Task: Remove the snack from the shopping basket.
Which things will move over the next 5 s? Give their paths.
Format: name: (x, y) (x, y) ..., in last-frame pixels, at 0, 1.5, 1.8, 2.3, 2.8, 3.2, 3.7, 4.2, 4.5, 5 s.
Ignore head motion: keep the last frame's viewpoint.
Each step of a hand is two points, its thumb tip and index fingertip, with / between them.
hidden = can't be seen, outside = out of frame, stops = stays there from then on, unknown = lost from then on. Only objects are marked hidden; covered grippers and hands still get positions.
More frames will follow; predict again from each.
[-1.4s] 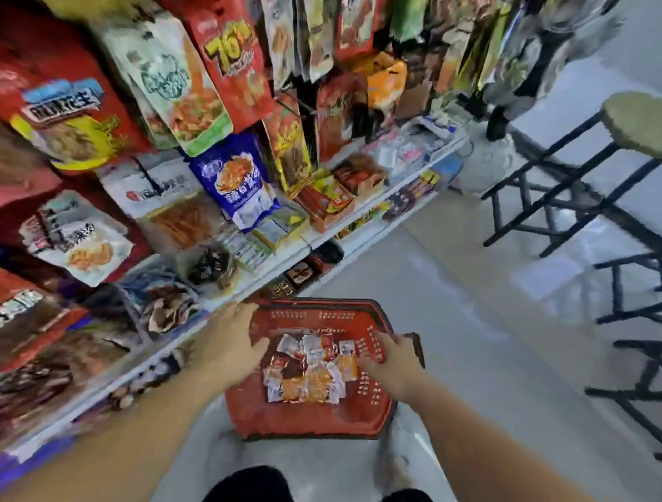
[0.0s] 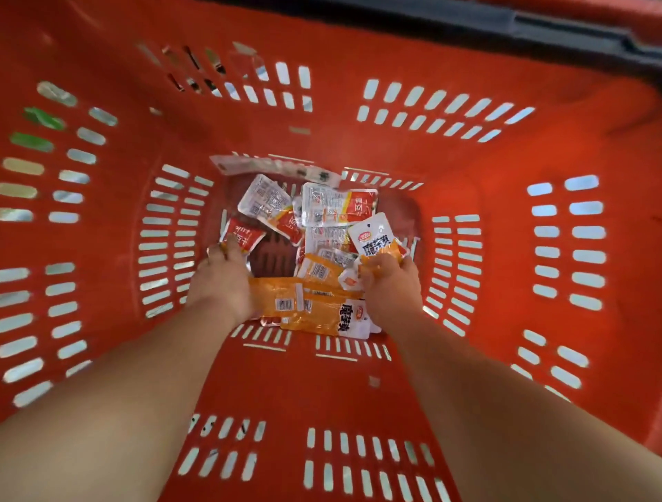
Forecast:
orange and white konjac snack packet: (379, 244) (327, 267) (338, 272) (339, 273) (342, 272) (318, 268) (309, 266) (328, 271) (327, 275) (305, 263)
red and white dried tofu packet: (240, 240) (288, 270) (293, 272) (301, 274) (307, 269) (289, 255) (281, 250) (296, 240) (287, 244) (250, 233)
orange and white konjac snack packet: (271, 297) (273, 323) (279, 326) (288, 333) (299, 337) (296, 346) (283, 331) (303, 337) (301, 342) (289, 323)
left hand: (261, 312)/(227, 230) (302, 291)/(288, 253) (302, 301)/(269, 246) (330, 273)/(306, 256) (335, 288)/(320, 259) (333, 288)/(318, 271) (315, 281)/(303, 254) (330, 276)/(311, 241) (330, 271)/(306, 242) (300, 255)/(272, 237)
right hand: (364, 267)/(364, 262) (333, 276)/(338, 242) (337, 281)/(346, 253) (352, 274)/(348, 260) (358, 281)/(352, 262) (330, 264)/(341, 239) (302, 258)/(345, 215) (335, 242)/(364, 203) (330, 253)/(345, 237) (334, 204)/(344, 184)

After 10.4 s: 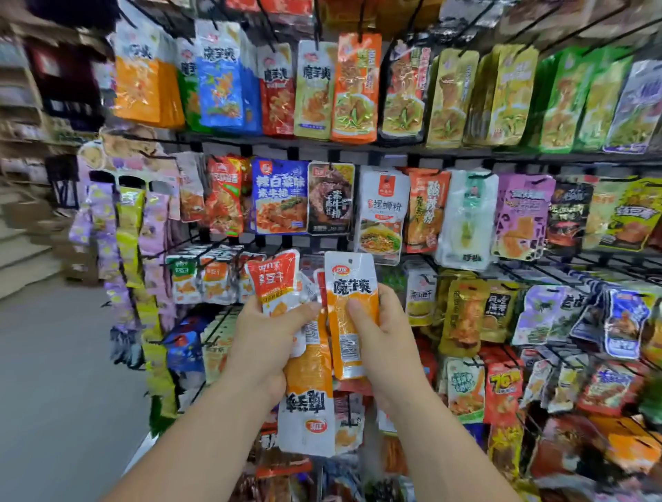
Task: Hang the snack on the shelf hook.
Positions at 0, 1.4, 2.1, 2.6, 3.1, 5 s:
orange and white konjac snack packet: (353, 314) (109, 212) (120, 173) (76, 180) (116, 160) (152, 72)
red and white dried tofu packet: (322, 295) (59, 216) (70, 162) (62, 172) (75, 148) (80, 113)
red and white dried tofu packet: (277, 290) (5, 194) (23, 138) (31, 143) (35, 117) (27, 81)
orange and white konjac snack packet: (307, 383) (42, 266) (46, 207) (42, 215) (53, 192) (62, 160)
left hand: (324, 309)/(303, 289) (53, 208)/(26, 196) (59, 152)/(37, 136) (62, 160)/(41, 138) (68, 135)/(48, 117) (68, 100)/(44, 83)
right hand: (345, 291)/(354, 278) (95, 196)/(88, 195) (104, 153)/(103, 156) (36, 153)/(51, 171) (85, 123)/(94, 124) (143, 24)/(138, 38)

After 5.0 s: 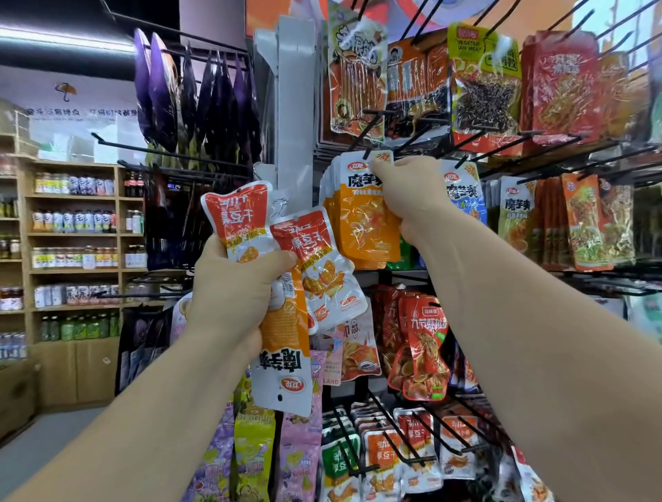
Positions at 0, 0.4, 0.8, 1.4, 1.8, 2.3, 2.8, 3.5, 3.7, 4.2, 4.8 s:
red and white dried tofu packet: (319, 269) (311, 277) (330, 346) (371, 493) outside outside outside outside outside outside (432, 468)
red and white dried tofu packet: (243, 231) (236, 239) (260, 304) (299, 409) outside outside outside outside outside outside outside
orange and white konjac snack packet: (283, 342) (276, 347) (285, 428) outside outside outside outside outside outside outside outside
left hand: (299, 252)/(270, 232) (289, 259)/(259, 239) unknown
right hand: (372, 161)/(396, 177) (360, 182)/(381, 160) (358, 194)/(373, 175) (352, 437)/(345, 443) outside outside (477, 466)/(477, 492) (470, 463)/(491, 493) (467, 461)/(483, 489) (465, 448)/(479, 491) (441, 442)/(442, 456)

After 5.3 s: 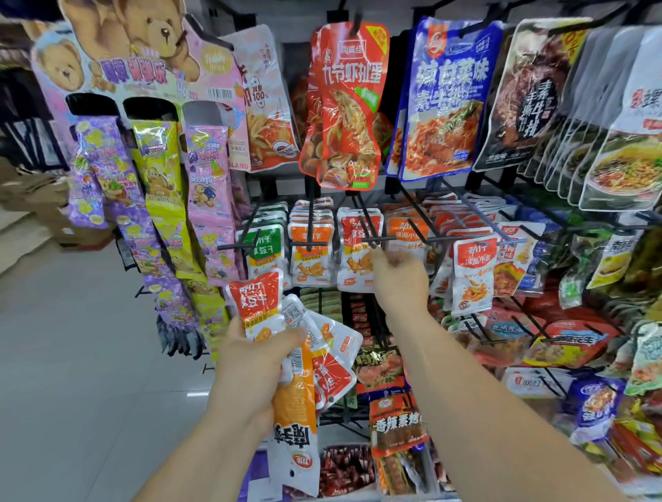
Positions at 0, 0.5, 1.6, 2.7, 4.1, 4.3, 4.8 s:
red and white dried tofu packet: (259, 308) (341, 336) (395, 433) (424, 391) (379, 308) (373, 302) (373, 294)
orange and white konjac snack packet: (295, 419) (345, 459) outside (365, 443) (314, 371) (309, 367) (311, 363)
bunch of red and white snack packets: (328, 354) (386, 425) hidden (384, 387) (313, 301) (309, 297) (309, 295)
left hand: (308, 334)/(285, 315) (371, 369)/(352, 335) (414, 431)/(412, 445) (379, 423)/(360, 371) (321, 334)/(287, 296) (316, 332)/(281, 291) (317, 330)/(280, 287)
right hand: (377, 250)/(374, 266) (333, 334)/(357, 340) (406, 411)/(417, 434) (417, 380)/(420, 394) (384, 256)/(394, 241) (382, 247)/(391, 263) (381, 243)/(407, 274)

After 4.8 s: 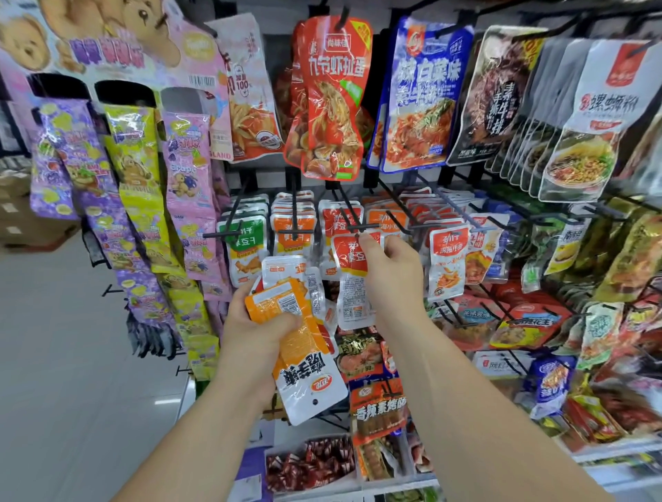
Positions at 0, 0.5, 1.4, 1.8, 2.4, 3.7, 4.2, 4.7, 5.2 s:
red and white dried tofu packet: (357, 281) (356, 316) (382, 316) (361, 283) (358, 279) (350, 239) stops
orange and white konjac snack packet: (297, 350) (313, 351) (301, 355) (290, 351) (291, 346) (316, 356) (358, 346) (359, 349) (373, 340)
bunch of red and white snack packets: (294, 284) (299, 279) (298, 285) (285, 281) (286, 277) (309, 283) (319, 302) (308, 313) (311, 312)
left hand: (303, 318)/(265, 277) (317, 317)/(278, 277) (304, 320)/(267, 279) (293, 319)/(257, 275) (296, 313)/(257, 270) (319, 325)/(289, 283) (338, 307)/(303, 283) (335, 316)/(301, 283) (340, 317)/(306, 280)
right hand: (364, 232)/(389, 260) (359, 282)/(372, 276) (380, 268)/(367, 272) (362, 241)/(354, 243) (362, 240)/(357, 257) (308, 345)/(325, 297) (356, 334)/(350, 305) (360, 335)/(358, 295) (367, 323)/(382, 268)

